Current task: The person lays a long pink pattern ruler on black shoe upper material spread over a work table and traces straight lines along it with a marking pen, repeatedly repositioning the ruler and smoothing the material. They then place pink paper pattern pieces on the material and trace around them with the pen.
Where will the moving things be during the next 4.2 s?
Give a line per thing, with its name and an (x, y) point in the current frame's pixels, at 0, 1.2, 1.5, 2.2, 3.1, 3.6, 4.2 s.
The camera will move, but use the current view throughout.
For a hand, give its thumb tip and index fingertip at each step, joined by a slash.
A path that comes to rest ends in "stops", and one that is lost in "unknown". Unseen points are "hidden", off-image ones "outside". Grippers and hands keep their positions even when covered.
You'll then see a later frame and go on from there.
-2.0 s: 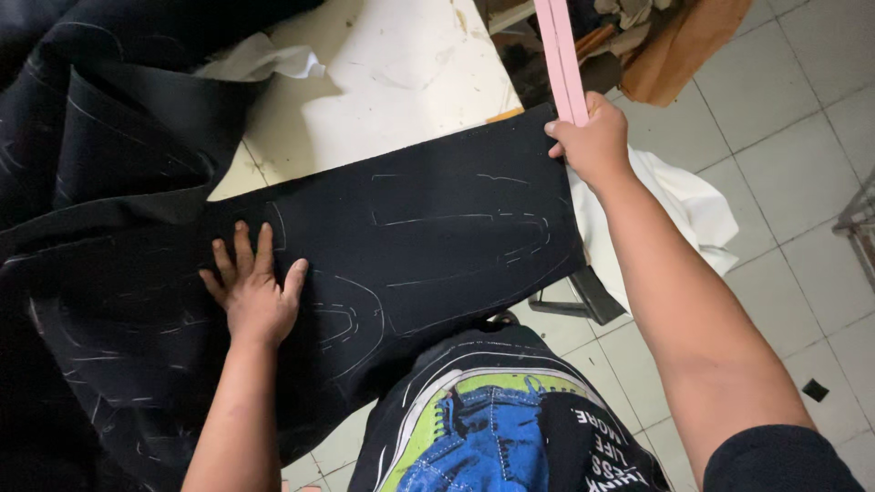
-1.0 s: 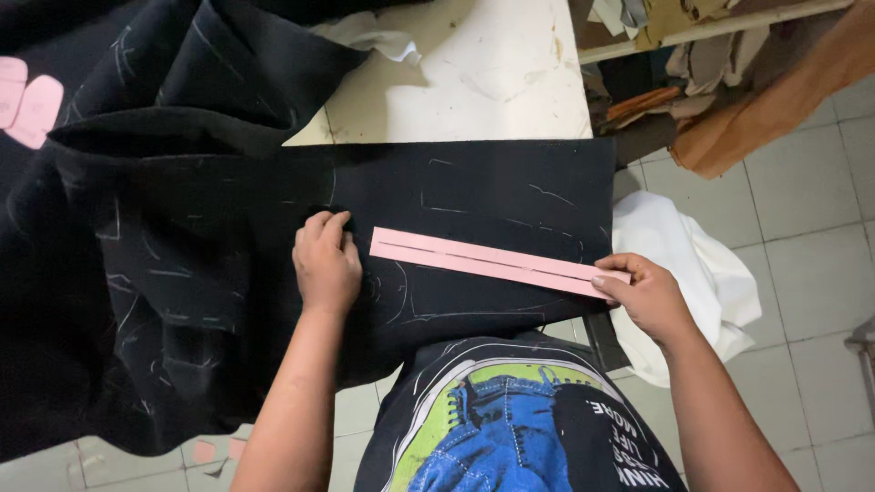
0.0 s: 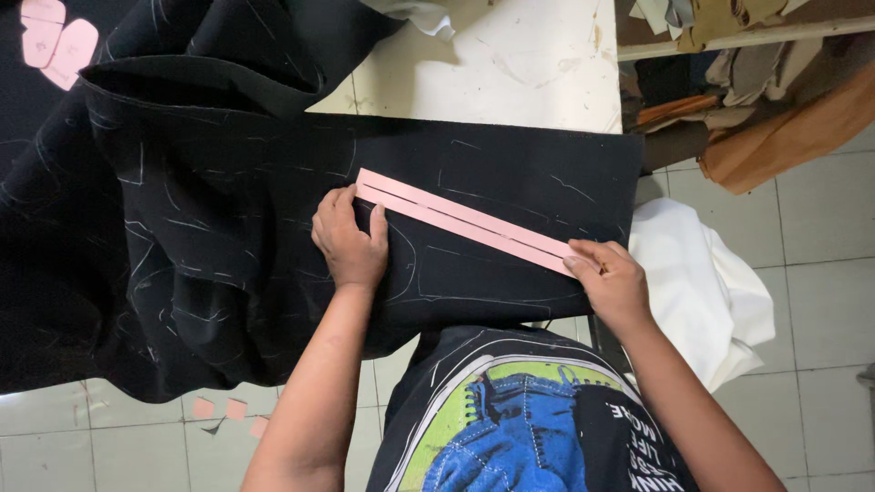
long pink pattern ruler: (473, 223) (487, 225) (488, 226) (494, 228) (504, 231) stops
left hand: (382, 207)/(355, 184) (379, 210)/(361, 190) (382, 207)/(362, 188) (378, 208)/(370, 192) (379, 210)/(382, 198) (376, 215)/(386, 202) (400, 214)/(388, 202)
right hand: (568, 261)/(573, 243) (588, 282)/(605, 253) (588, 289)/(602, 261) (601, 287)/(615, 262) (610, 286)/(629, 260) stops

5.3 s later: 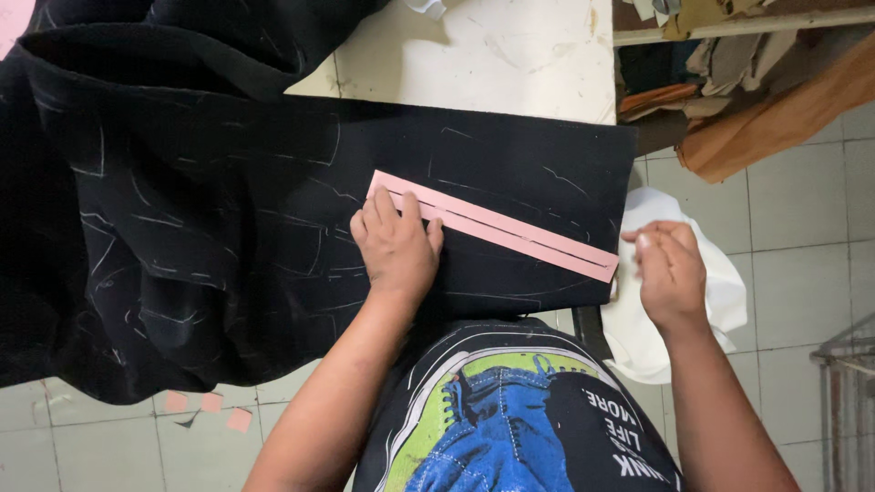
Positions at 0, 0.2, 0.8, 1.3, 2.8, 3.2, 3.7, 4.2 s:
long pink pattern ruler: (494, 225) (493, 225) (492, 222) (475, 211) (497, 219) (412, 170) (488, 214) (488, 216)
thin yellow marking pen: (564, 229) (549, 218) (536, 212) (460, 179) (395, 175) (457, 198) (535, 228) (527, 243)
left hand: (438, 224)/(407, 196) (444, 221)/(429, 203) (460, 223)/(429, 197) (463, 218)/(439, 193) (470, 220)/(462, 218) (474, 224)/(464, 228) (411, 210)/(426, 195) (388, 161)/(399, 169)
right hand: (636, 240)/(622, 235) (568, 212)/(555, 211) (534, 213)/(526, 208) (458, 183)/(453, 178) (388, 178)/(383, 174) (406, 192)/(399, 188) (526, 231)/(516, 226) (514, 246)/(507, 236)

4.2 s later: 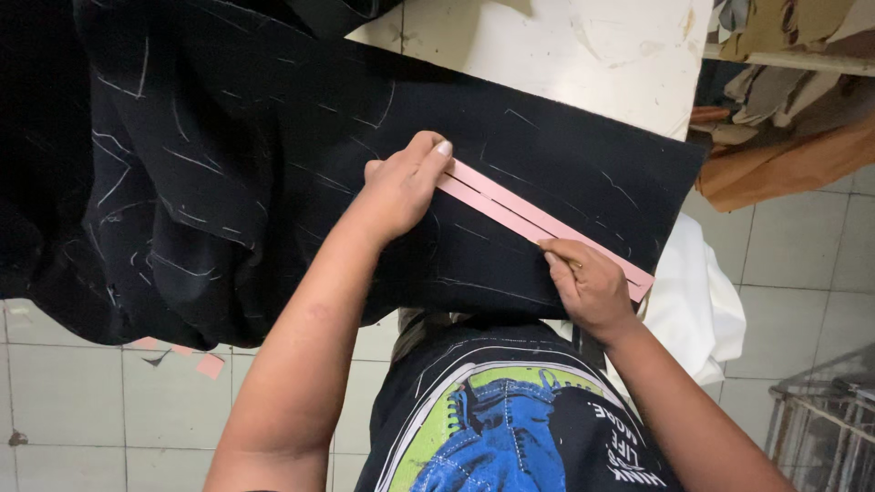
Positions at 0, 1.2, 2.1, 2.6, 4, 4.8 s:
long pink pattern ruler: (533, 223) (525, 220) (492, 205) (473, 190) (357, 163) (354, 148)
thin yellow marking pen: (563, 256) (577, 238) (502, 198) hidden hidden hidden
left hand: (444, 147)/(448, 154) (472, 203)/(453, 183) (469, 205)/(451, 189) (465, 206)/(450, 182) (451, 212)/(466, 199) (452, 190)/(455, 180)
right hand: (550, 256)/(544, 245) (562, 235)/(554, 227) (495, 201)/(493, 194) (475, 190)/(473, 183) (559, 283)/(561, 268) (575, 272)/(554, 267)

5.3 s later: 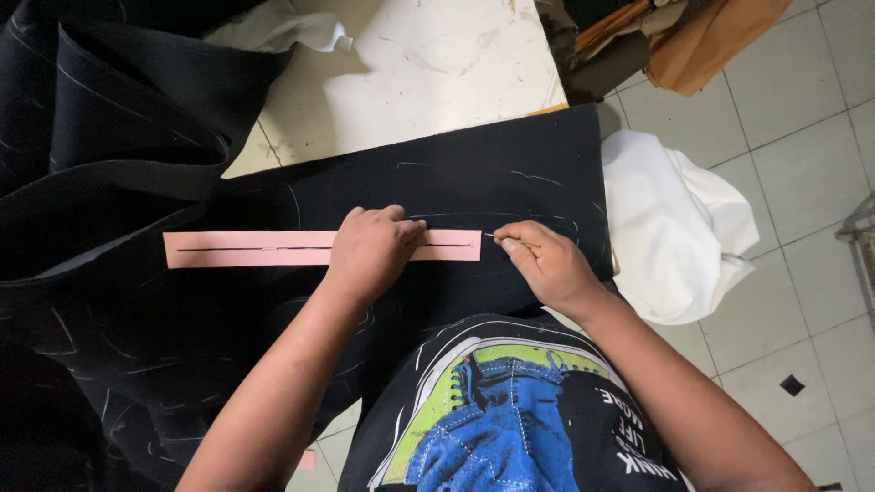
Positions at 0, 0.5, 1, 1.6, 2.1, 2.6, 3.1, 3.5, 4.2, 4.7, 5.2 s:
long pink pattern ruler: (323, 247) (323, 249) (389, 278) (605, 146) (598, 132) (602, 128) (603, 125) (596, 125) (550, 119) (549, 113) (548, 112)
thin yellow marking pen: (511, 241) hidden hidden (756, 145) (747, 108) (752, 100) (757, 95) (750, 97) (696, 69) (691, 62) (692, 59)
black shoe upper material: (221, 287) (221, 287) (221, 287) (221, 287) (221, 287) (221, 287) (221, 287) (236, 263) (235, 279) (237, 265) (237, 265)
left hand: (422, 237)/(423, 227) (419, 238)/(422, 229) (475, 277)/(484, 251) (439, 245)/(430, 208) (443, 246)/(435, 209) (445, 245)/(434, 207) (447, 242)/(444, 202) (464, 208)/(435, 154) (432, 230)/(438, 184) (433, 232)/(441, 177) (437, 234)/(443, 176)
right hand: (507, 244)/(500, 236) (492, 269)/(490, 260) (529, 278)/(523, 270) (723, 137)/(723, 135) (713, 103)/(714, 104) (717, 98)/(717, 96) (722, 96)/(723, 93) (711, 97)/(713, 96) (661, 72)/(663, 70) (657, 66)/(660, 65) (656, 66)/(660, 62)

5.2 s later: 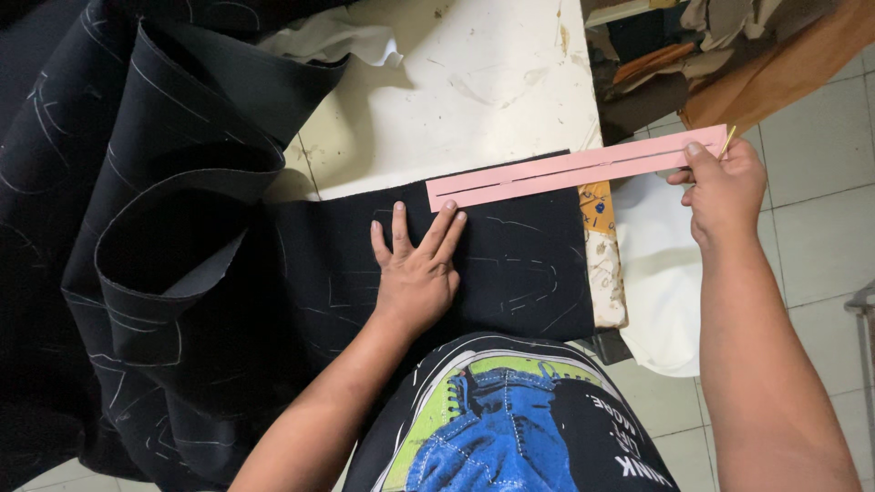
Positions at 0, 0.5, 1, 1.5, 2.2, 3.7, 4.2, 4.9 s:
thin yellow marking pen: (727, 141) (723, 141) (726, 144) (749, 144) (608, 176) (457, 186) (438, 186) (474, 176)
left hand: (447, 268)/(462, 215) (453, 271)/(461, 213) (453, 269)/(466, 217) (472, 250)/(471, 207) (487, 250)/(484, 211) (494, 257)/(489, 215) (495, 255)/(491, 215) (493, 245)/(490, 206)
right hand: (691, 140)/(694, 137) (693, 140)/(693, 133) (693, 144)/(692, 140) (716, 145)/(694, 158) (595, 175)/(587, 176) (441, 192)/(444, 189) (426, 194)/(429, 191) (465, 179)/(463, 175)

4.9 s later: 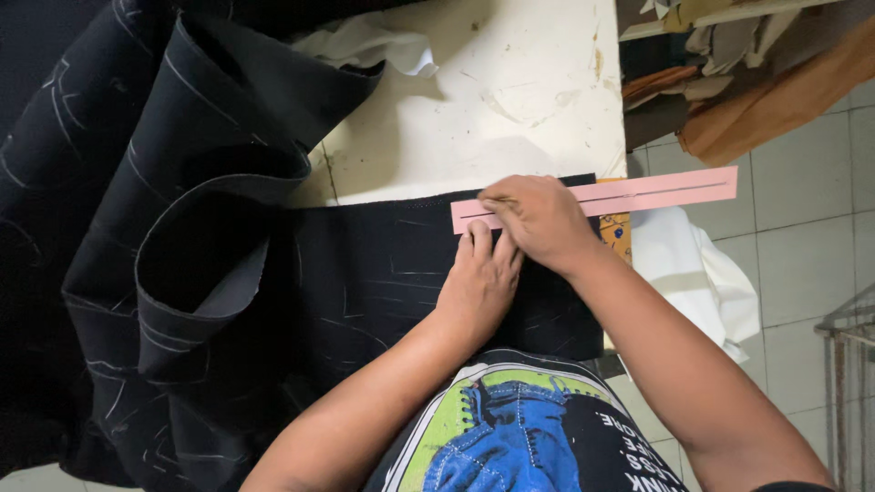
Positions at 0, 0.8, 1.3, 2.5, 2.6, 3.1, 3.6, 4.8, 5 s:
long pink pattern ruler: (593, 200) (588, 202) (540, 309) (353, 465) (357, 477) outside (305, 441) (249, 474) outside
thin yellow marking pen: (499, 201) (598, 276) (652, 316) (603, 362) (611, 357) (636, 357) hidden hidden hidden
black shoe upper material: (276, 287) (276, 287) (276, 287) (335, 340) (337, 344) (341, 394) (289, 376) (288, 385) (287, 397)
left hand: (510, 268)/(510, 229) (483, 280)/(502, 246) (467, 305)/(456, 278) (364, 309)/(378, 316) (356, 322)/(368, 326) (325, 410)/(365, 391) (280, 360)/(303, 344) (293, 343)/(304, 322) (315, 365)/(324, 333)
right hand: (491, 204)/(487, 199) (640, 212)/(646, 184) (630, 317)/(630, 309) (583, 380)/(583, 375) (585, 367)/(590, 377) (603, 360)/(628, 383) (584, 340)/(571, 322) (612, 421)/(606, 408) (594, 423)/(596, 418)

